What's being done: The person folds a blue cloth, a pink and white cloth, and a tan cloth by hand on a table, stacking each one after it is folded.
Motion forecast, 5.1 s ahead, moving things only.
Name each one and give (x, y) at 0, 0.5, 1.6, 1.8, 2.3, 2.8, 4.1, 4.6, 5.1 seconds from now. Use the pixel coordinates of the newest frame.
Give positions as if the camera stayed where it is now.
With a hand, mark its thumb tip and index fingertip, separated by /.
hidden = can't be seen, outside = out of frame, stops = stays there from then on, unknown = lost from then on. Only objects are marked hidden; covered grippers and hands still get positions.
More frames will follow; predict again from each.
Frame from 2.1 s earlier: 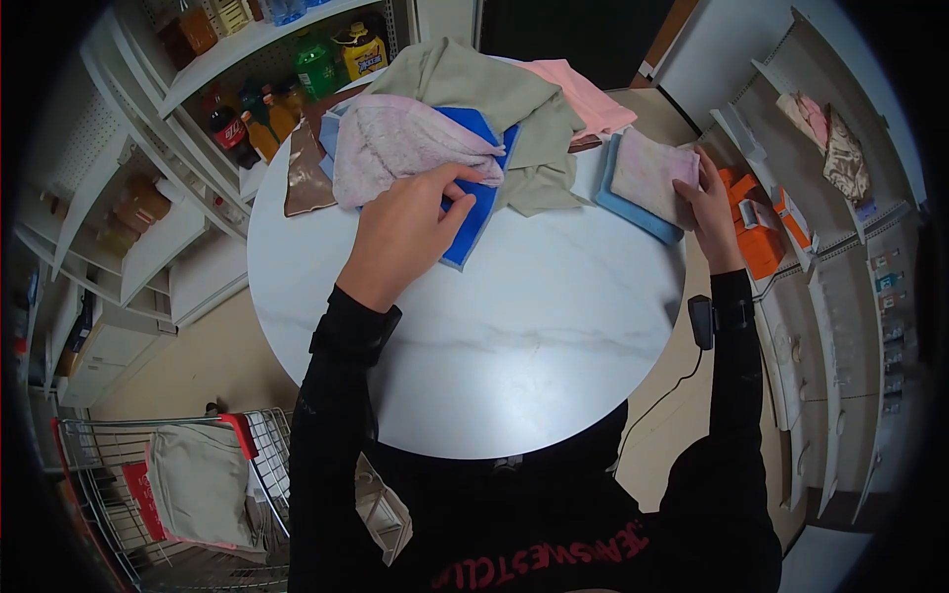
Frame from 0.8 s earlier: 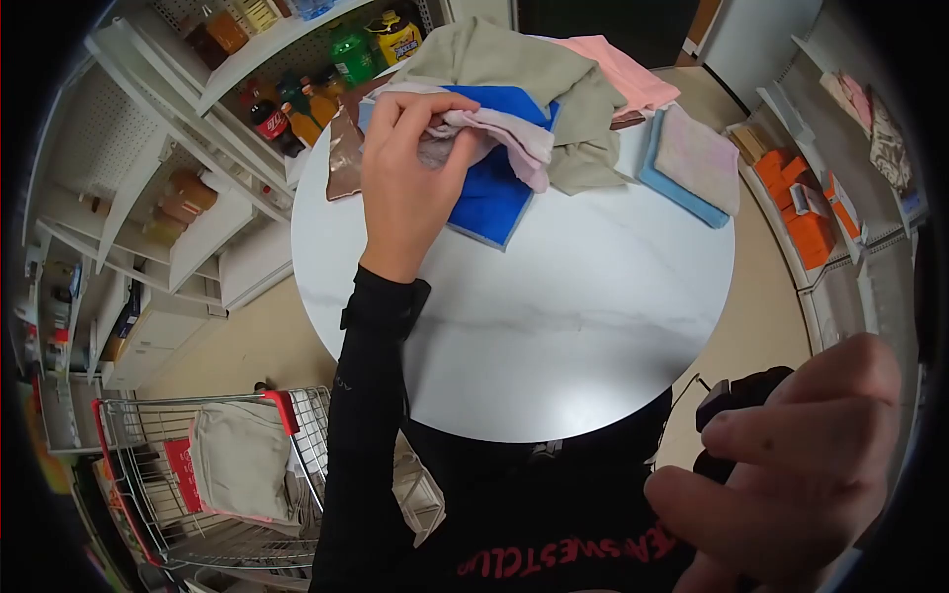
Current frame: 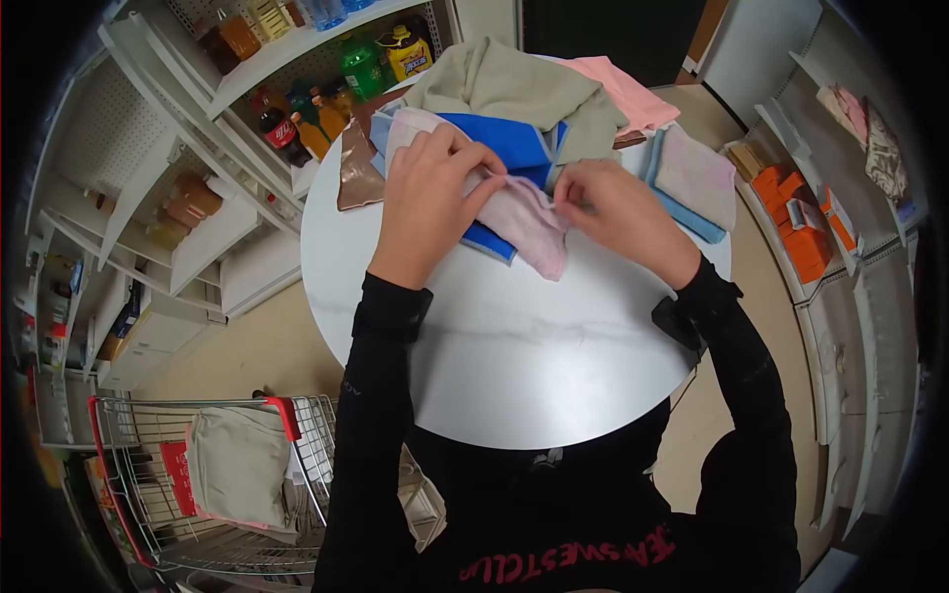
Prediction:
pink and white mottled cloth: (501, 200) (604, 215) (649, 171) (621, 309) (567, 360) (554, 345) (596, 344) (601, 360) (614, 335)
left hand: (489, 182)/(490, 157) (520, 202)/(518, 159) (445, 183)/(450, 154) (448, 400)/(471, 374) (455, 406)/(451, 390) (436, 350)/(422, 335) (525, 458)/(564, 426) (512, 440)/(544, 424) (553, 369)/(541, 294)
right hand: (568, 200)/(565, 182) (705, 107)/(692, 74) (799, 177)/(783, 152) (770, 361)/(747, 343) (654, 326)/(647, 318) (634, 297)/(632, 266) (597, 439)/(573, 415) (627, 429)/(603, 423) (630, 343)/(632, 332)

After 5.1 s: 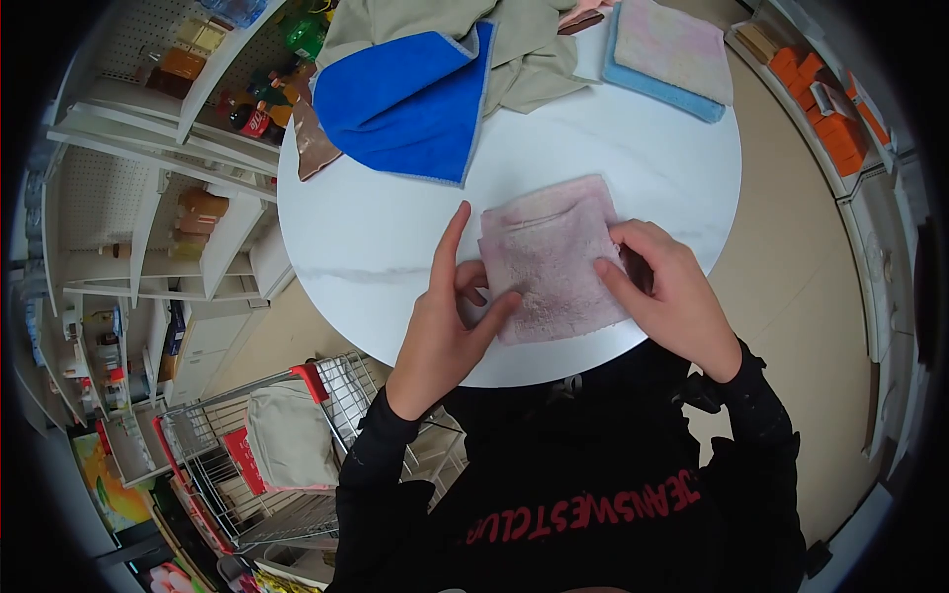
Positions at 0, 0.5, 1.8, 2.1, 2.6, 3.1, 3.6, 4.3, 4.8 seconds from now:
pink and white mottled cloth: (552, 262) (559, 246) (678, 150) outside (666, 29) (654, 34) stops
blue cloth with gray backing: (406, 104) (406, 104) (406, 104) (406, 104) (406, 104) (401, 111) (431, 182) (467, 201) (491, 245)
left hand: (516, 304)/(485, 220) (536, 320)/(550, 246) (425, 81)/(437, 69) (367, 92)/(377, 83) (382, 109)/(390, 101) (361, 118)/(343, 92) (407, 165)/(391, 116) (400, 211)/(403, 139) (415, 315)/(454, 266)
right hand: (607, 262)/(611, 248) (615, 244)/(606, 177) (734, 120)/(720, 106) (753, 9)/outside (700, 87)/(656, 44) (649, 90)/(613, 43) (466, 138)/(444, 69) (561, 183)/(549, 153) (609, 316)/(595, 311)

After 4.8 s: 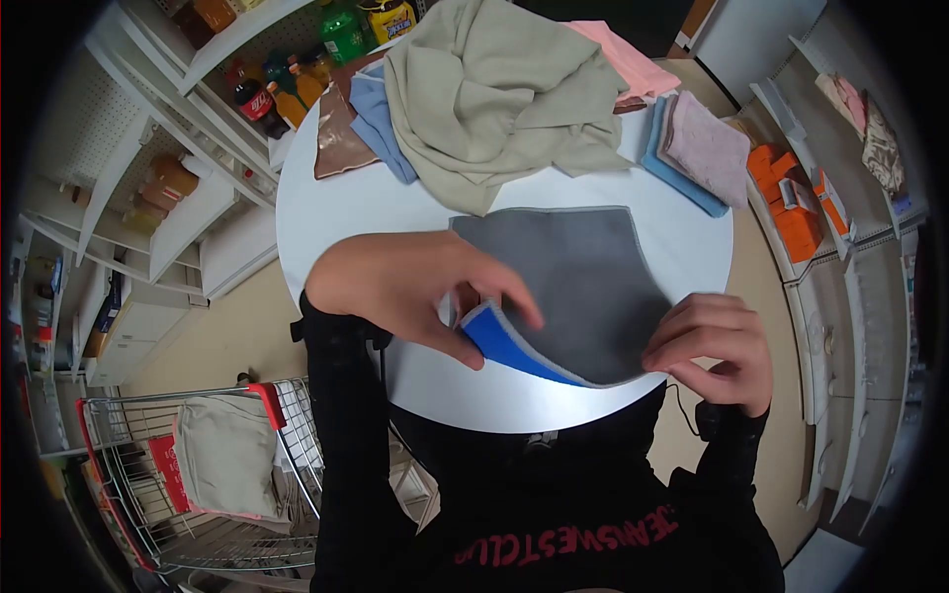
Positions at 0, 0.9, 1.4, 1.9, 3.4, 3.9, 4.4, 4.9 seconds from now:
blue cloth with gray backing: (571, 294) (545, 276) (548, 284) (550, 290) (595, 245) (569, 296) (563, 315) (562, 310)
left hand: (487, 350)/(538, 307) (476, 255)/(454, 239) (479, 266)/(474, 237) (485, 276)/(476, 253) (541, 222)/(548, 203) (498, 354)/(542, 340) (500, 359)/(567, 311) (591, 354)/(612, 339)
right hand: (670, 362)/(664, 357) (640, 260)/(652, 205) (644, 260)/(640, 215) (643, 262)/(634, 221) (670, 237)/(666, 222) (632, 366)/(610, 350) (622, 378)/(605, 369) (646, 284)/(639, 269)

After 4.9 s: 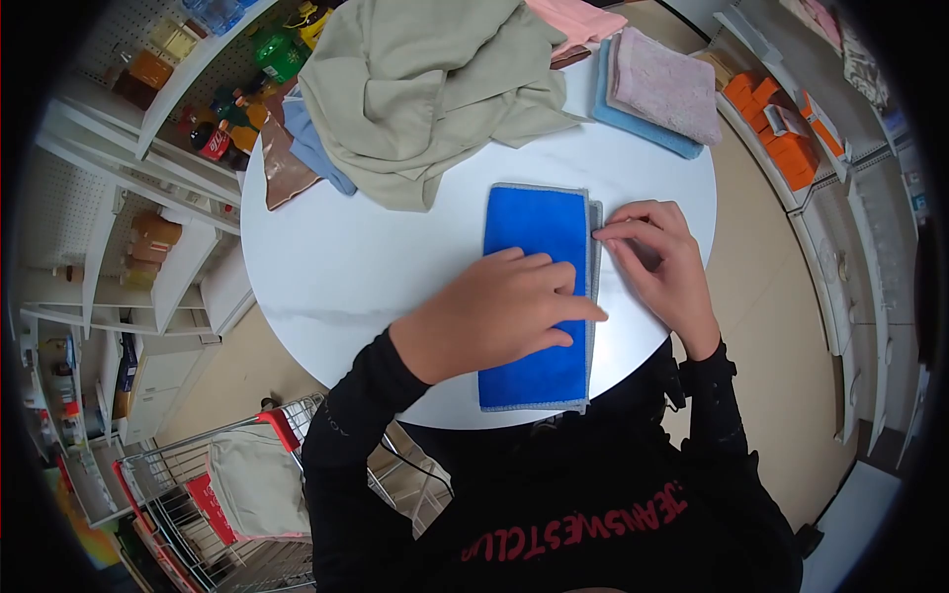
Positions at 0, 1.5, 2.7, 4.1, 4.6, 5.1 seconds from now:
blue cloth with gray backing: (540, 289) (528, 284) (530, 318) (678, 72) (675, 66) (686, 73)
left hand: (561, 340)/(583, 320) (468, 224)/(489, 191) (484, 288)/(487, 256) (447, 234)/(449, 210) (439, 224)/(442, 196) (360, 56)/(349, 43)
right hand: (617, 250)/(606, 235) (582, 249)/(580, 190) (581, 321)/(562, 299) (690, 84)/(712, 45) (632, 115)/(623, 64) (465, 56)/outside

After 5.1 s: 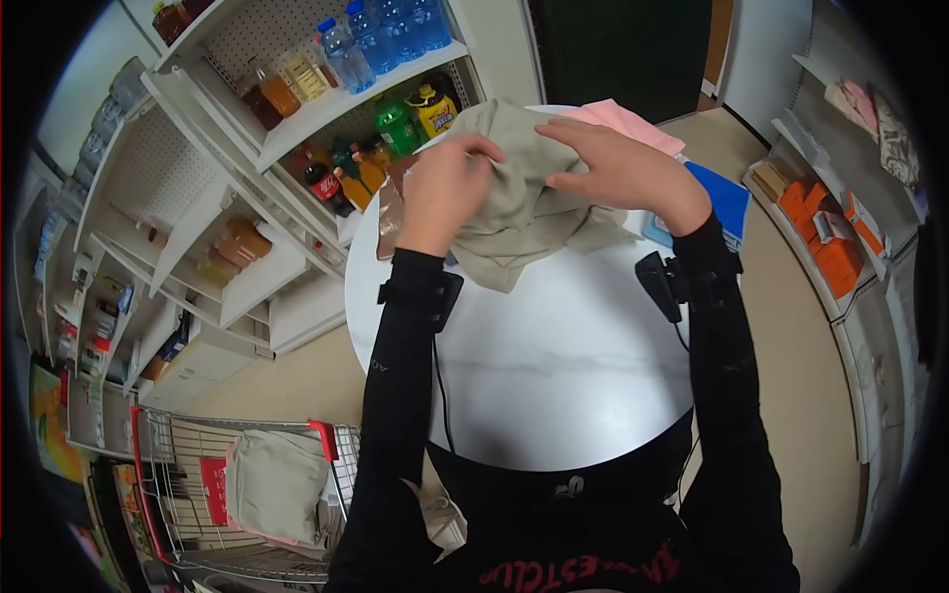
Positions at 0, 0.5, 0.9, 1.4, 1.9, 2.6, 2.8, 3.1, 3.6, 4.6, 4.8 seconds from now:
large tan cloth: (516, 193) (453, 159) (526, 132) (530, 146) (467, 163) (463, 169) (465, 192) (515, 205) (490, 186) (506, 211) (516, 210)
left hand: (481, 163)/(474, 150) (357, 64)/(359, 55) (545, 80)/outside (425, 128)/(423, 96) (373, 96)/(370, 57) (236, 136)/(220, 108) (229, 152)/(222, 118) (354, 138)/(366, 107) (300, 142)/(305, 114) (444, 125)/(444, 91) (380, 172)/(390, 141)
right hand: (554, 183)/(536, 128) (456, 204)/(437, 141) (480, 137)/(464, 91) outside (478, 236)/(449, 170) (680, 11)/outside (686, 48)/(646, 33) (600, 10)/(568, 21) (643, 34)/(620, 34) (544, 125)/(522, 96) (611, 108)/(583, 77)

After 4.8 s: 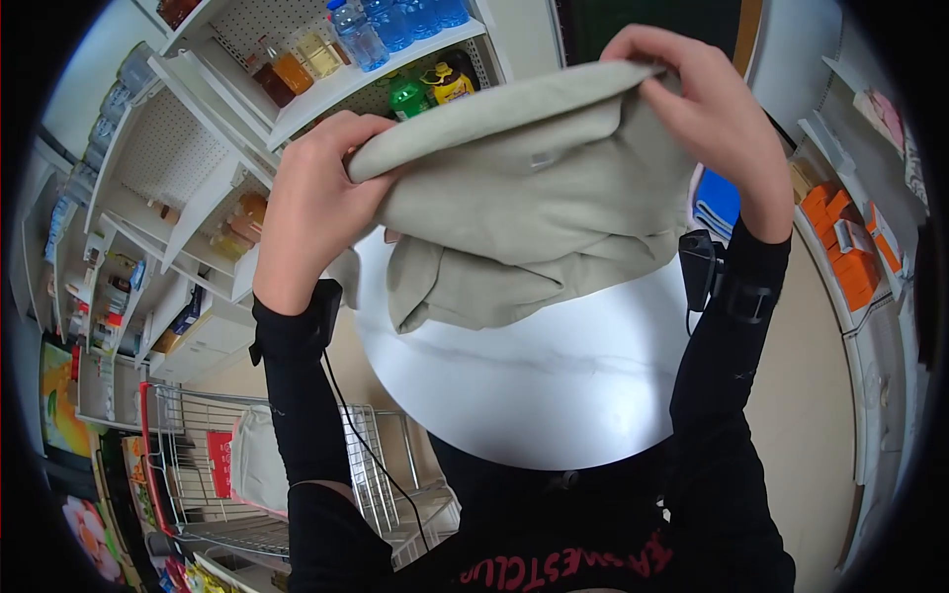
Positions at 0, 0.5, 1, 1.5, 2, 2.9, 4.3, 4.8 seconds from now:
large tan cloth: (526, 200) (481, 437) (367, 92) (451, 567) (517, 440) (494, 329) (497, 299) (514, 298)
left hand: (377, 159)/(388, 126) (256, 513)/(282, 470) unknown
right hand: (632, 96)/(601, 61) (824, 366)/(804, 341) unknown

